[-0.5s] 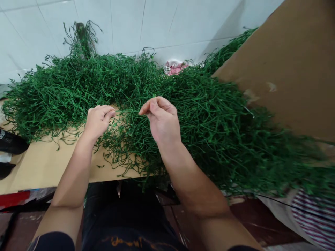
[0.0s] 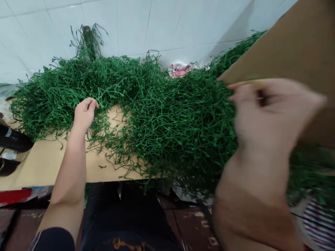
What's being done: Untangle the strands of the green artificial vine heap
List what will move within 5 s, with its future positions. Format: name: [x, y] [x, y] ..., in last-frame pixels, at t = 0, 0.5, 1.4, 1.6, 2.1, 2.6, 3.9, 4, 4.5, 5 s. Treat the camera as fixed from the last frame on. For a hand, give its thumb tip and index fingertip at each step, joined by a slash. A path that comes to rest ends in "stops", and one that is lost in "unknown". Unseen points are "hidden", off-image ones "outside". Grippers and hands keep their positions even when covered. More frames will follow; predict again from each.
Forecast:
green artificial vine strand: [102, 98] [124, 105] [146, 138] hidden hidden hidden hidden hidden hidden hidden
tangled bunch of green vine strands: hidden hidden [80, 93] [74, 84] [95, 99] [82, 104] [97, 119] [91, 117] [80, 121] [103, 123]
left hand: [93, 106]/[95, 111] [112, 108]/[112, 113] [79, 98]/[81, 103] [75, 87]/[77, 96] [96, 92]/[95, 103] [73, 91]/[78, 96] [102, 115]/[103, 115] [93, 114]/[93, 115] [99, 114]/[96, 113] [111, 119]/[108, 122]

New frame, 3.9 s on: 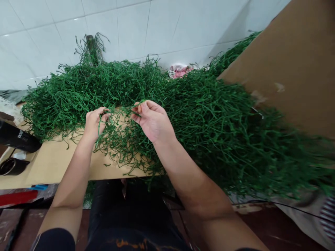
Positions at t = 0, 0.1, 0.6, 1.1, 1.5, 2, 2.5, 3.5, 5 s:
tangled bunch of green vine strands: [102, 119] [95, 116] [85, 120] [107, 121] [105, 120] [99, 118] [82, 115] [95, 121] [96, 123]
left hand: [106, 114]/[107, 114] [97, 114]/[98, 114] [103, 113]/[101, 112] [114, 118]/[111, 121] [115, 115]/[116, 117] [108, 113]/[113, 115] [90, 112]/[92, 114] [108, 118]/[105, 122] [107, 114]/[109, 114]
right hand: [142, 97]/[146, 110] [155, 90]/[156, 106] [171, 98]/[202, 77] [114, 115]/[113, 115] [118, 108]/[116, 109] [119, 102]/[118, 112] unknown

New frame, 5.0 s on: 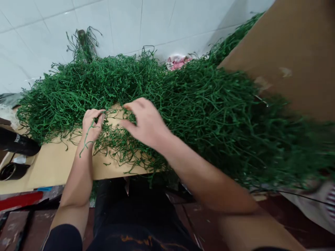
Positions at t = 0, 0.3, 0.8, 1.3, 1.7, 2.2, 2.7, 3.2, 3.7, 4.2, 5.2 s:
tangled bunch of green vine strands: [93, 123] [99, 123] [99, 125] [79, 120] [80, 116] [86, 116] [83, 114] [83, 111] [91, 115] [94, 112] [92, 113]
left hand: [104, 113]/[105, 112] [109, 118]/[111, 114] [109, 115]/[110, 116] [82, 107]/[86, 113] [81, 102]/[84, 110] [82, 101]/[91, 109] [76, 101]/[83, 108] [75, 95]/[85, 103] [92, 103]/[95, 103] [90, 106]/[88, 105] [91, 105]/[92, 107]
right hand: [122, 117]/[126, 108] [109, 118]/[111, 114] [117, 115]/[122, 122] unknown

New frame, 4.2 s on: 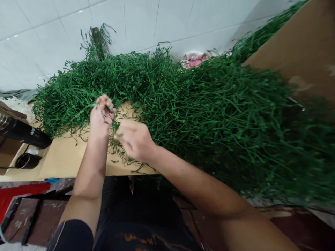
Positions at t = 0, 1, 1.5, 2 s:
tangled bunch of green vine strands: [105, 108] [103, 109] [100, 109] [81, 116]
short green vine sprig: hidden [115, 111] [121, 125] hidden
left hand: [101, 102]/[99, 101] [102, 102]/[103, 103] [93, 100]/[94, 104] [80, 102]/[78, 107]
right hand: [113, 145]/[113, 149] [106, 115]/[108, 115] [111, 128]/[108, 134] [179, 95]/[200, 68]

